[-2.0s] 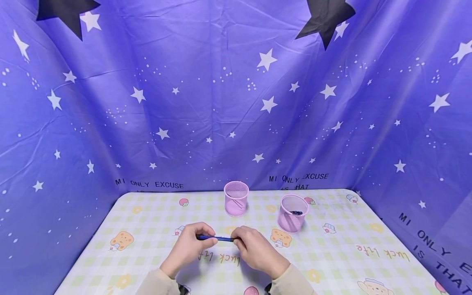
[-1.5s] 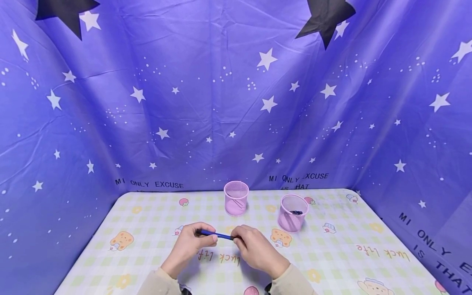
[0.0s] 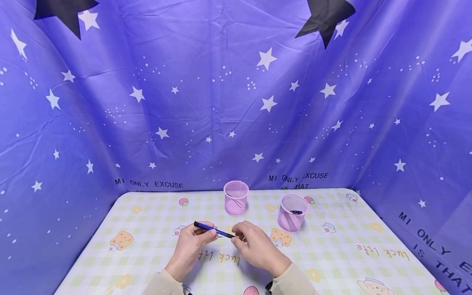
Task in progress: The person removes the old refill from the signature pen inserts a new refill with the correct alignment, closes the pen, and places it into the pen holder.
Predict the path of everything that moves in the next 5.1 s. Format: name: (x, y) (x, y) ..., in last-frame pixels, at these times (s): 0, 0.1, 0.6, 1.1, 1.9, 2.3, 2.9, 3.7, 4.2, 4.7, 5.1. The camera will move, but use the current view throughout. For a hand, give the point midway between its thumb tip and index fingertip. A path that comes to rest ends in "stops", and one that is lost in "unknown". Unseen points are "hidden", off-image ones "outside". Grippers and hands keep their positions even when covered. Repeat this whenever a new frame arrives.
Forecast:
blue and black pen: (218, 232) (217, 231) (216, 230) (216, 229) (220, 226) (221, 225) (224, 222) (230, 218) (235, 213) (239, 209) (242, 206)
left hand: (221, 230) (220, 230) (219, 229) (219, 228) (223, 224) (225, 222) (228, 220) (234, 216) (239, 211) (242, 208) (245, 205)
right hand: (238, 237) (240, 235) (245, 229) (252, 222) (267, 216) (275, 215) (287, 212) (299, 206) (306, 205) stops

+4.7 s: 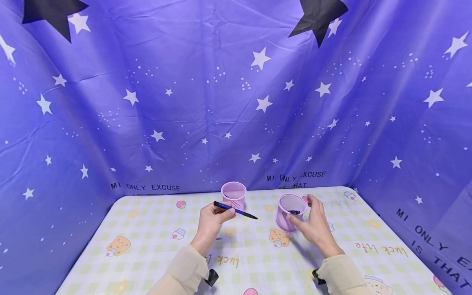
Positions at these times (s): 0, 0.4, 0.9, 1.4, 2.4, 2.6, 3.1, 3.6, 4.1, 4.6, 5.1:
blue and black pen: (236, 211) (239, 207) (242, 205) (248, 203) (260, 199) (261, 198) (265, 195) (269, 195) (275, 198) (279, 201) (281, 203)
left hand: (240, 209) (243, 206) (246, 204) (252, 201) (265, 197) (266, 195) (270, 193) (274, 193) (280, 194) (281, 197) (282, 197)

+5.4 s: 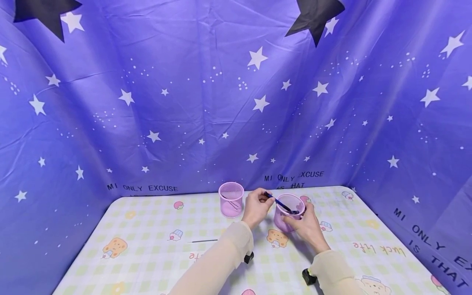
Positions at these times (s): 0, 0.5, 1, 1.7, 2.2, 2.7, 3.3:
left hand: (279, 198) (281, 199) (282, 199) (276, 203) (272, 207) (262, 212) unknown

